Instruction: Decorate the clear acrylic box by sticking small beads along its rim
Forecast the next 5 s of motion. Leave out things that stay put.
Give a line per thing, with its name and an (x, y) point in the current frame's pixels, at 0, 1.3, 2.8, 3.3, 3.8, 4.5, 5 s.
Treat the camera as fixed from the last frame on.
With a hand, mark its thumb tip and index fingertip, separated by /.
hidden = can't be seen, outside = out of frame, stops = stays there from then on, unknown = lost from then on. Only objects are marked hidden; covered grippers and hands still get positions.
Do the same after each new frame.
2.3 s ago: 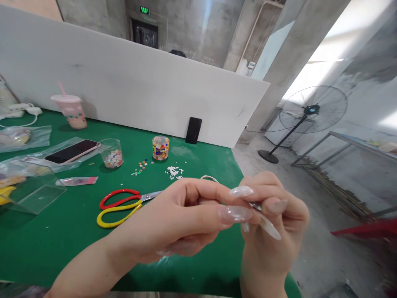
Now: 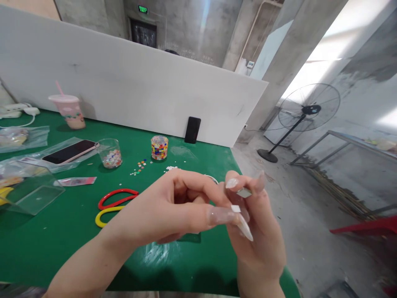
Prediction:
small shiny metallic piece: (244, 193) (245, 208) (246, 199) (252, 202) (250, 201) (247, 195) (241, 189)
left hand: (237, 213)/(226, 225) (234, 211)/(216, 229) (239, 199)/(254, 218) (244, 199)/(245, 225) (245, 197)/(250, 226) (244, 196)/(241, 221) (236, 193)/(246, 212)
right hand: (252, 179)/(232, 196) (259, 200)/(234, 202) (231, 193)/(233, 203) (260, 191)/(236, 198) (248, 188)/(231, 199) (248, 180)/(236, 192) (248, 174)/(224, 188)

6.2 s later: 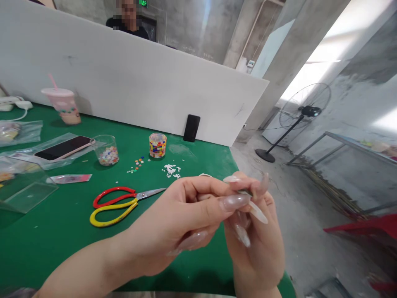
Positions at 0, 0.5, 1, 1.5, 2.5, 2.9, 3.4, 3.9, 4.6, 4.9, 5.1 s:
left hand: (245, 193)/(245, 215) (244, 194)/(243, 213) (243, 191)/(246, 213) (240, 189)/(250, 225) (250, 195)/(237, 217) (250, 194)/(239, 216) (248, 196)/(252, 228) (240, 185)/(254, 220) (239, 185)/(253, 221) (245, 190)/(243, 216) (254, 194)/(236, 224)
right hand: (248, 180)/(235, 187) (256, 178)/(239, 186) (242, 180)/(240, 186) (259, 183)/(228, 180) (259, 188)/(234, 189) (257, 190)/(233, 191) (258, 192)/(235, 195) (246, 189)/(233, 198) (247, 192)/(232, 205) (252, 190)/(235, 188) (250, 192)/(230, 196)

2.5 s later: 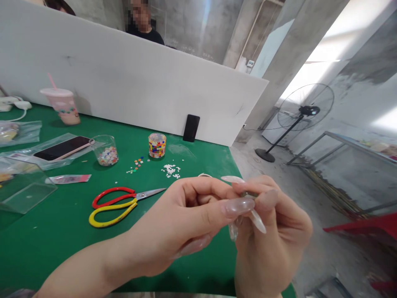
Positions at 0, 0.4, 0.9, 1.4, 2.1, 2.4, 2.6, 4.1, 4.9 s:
small shiny metallic piece: (249, 195) (251, 197) (252, 195) (251, 193) (250, 193) (252, 193) (251, 195) (234, 214) (230, 214)
left hand: (251, 196)/(238, 219) (251, 195)/(239, 217) (249, 197)/(253, 230) (240, 186)/(254, 221) (240, 186)/(254, 223) (245, 191)/(243, 218) (255, 195)/(237, 226) (231, 231)/(223, 270) (223, 234)/(244, 276)
right hand: (259, 189)/(235, 190) (257, 191)/(233, 192) (258, 193)/(236, 196) (247, 190)/(233, 199) (247, 193)/(232, 207) (253, 191)/(236, 189) (250, 193)/(230, 197) (234, 203)/(239, 233) (235, 209)/(238, 234)

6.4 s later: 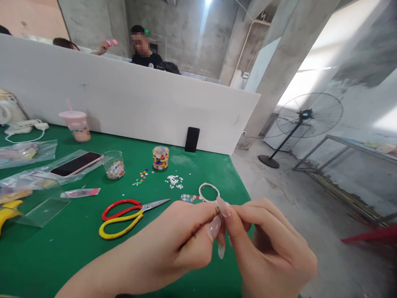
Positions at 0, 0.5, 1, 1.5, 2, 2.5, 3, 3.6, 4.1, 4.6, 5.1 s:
small shiny metallic piece: (218, 210) (220, 211) (221, 212) (232, 220) (221, 215) (221, 220) (222, 225) (223, 223) (224, 232) (229, 226) (234, 220)
left hand: (212, 221)/(213, 246) (210, 225)/(219, 249) (210, 225)/(220, 251) (235, 233)/(220, 237) (220, 218)/(218, 228) (213, 214)/(217, 236) (215, 212)/(214, 234) (232, 231)/(216, 237) (243, 258)/(206, 241) (215, 207)/(206, 228) (227, 215)/(200, 232)
right hand: (226, 207)/(226, 224) (226, 210)/(228, 226) (226, 211)/(228, 227) (229, 203)/(229, 209) (220, 213)/(223, 241) (222, 219)/(218, 243) (227, 213)/(216, 243) (226, 228)/(212, 233) (230, 222)/(215, 250) (223, 213)/(224, 249) (235, 220)/(216, 227)

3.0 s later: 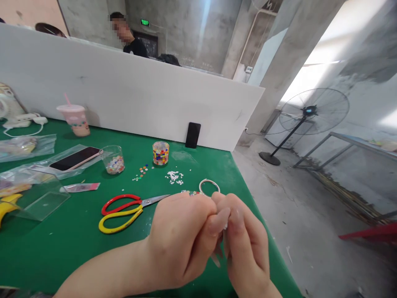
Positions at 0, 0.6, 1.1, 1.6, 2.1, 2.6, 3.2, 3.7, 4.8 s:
small shiny metallic piece: (225, 226) (226, 224) (227, 233) (232, 227) (238, 221) (234, 224) (220, 207) (231, 224) (230, 236)
left hand: (218, 212)/(216, 235) (238, 234)/(218, 238) (250, 266)/(207, 243) (217, 206)/(207, 227) (231, 216)/(201, 233) (211, 238)/(225, 250) (209, 230)/(215, 250) (207, 238)/(219, 256) (211, 245)/(212, 269)
right hand: (230, 213)/(218, 244) (229, 229)/(214, 233) (235, 223)/(216, 252) (226, 213)/(227, 250) (240, 221)/(218, 227) (235, 233)/(212, 221) (225, 225)/(218, 225) (234, 235)/(220, 229) (227, 250)/(214, 243)

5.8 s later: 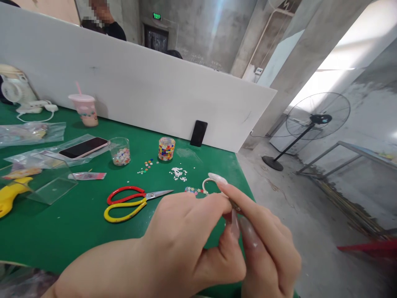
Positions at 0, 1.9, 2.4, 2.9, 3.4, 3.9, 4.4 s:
small shiny metallic piece: (235, 205) hidden hidden hidden hidden (231, 194) (236, 187)
left hand: (217, 214)/(225, 223) (239, 192)/(224, 208) (246, 184)/(227, 210) (241, 187)/(213, 218) (245, 194)/(215, 223) (230, 178)/(213, 212) (227, 206)/(235, 210)

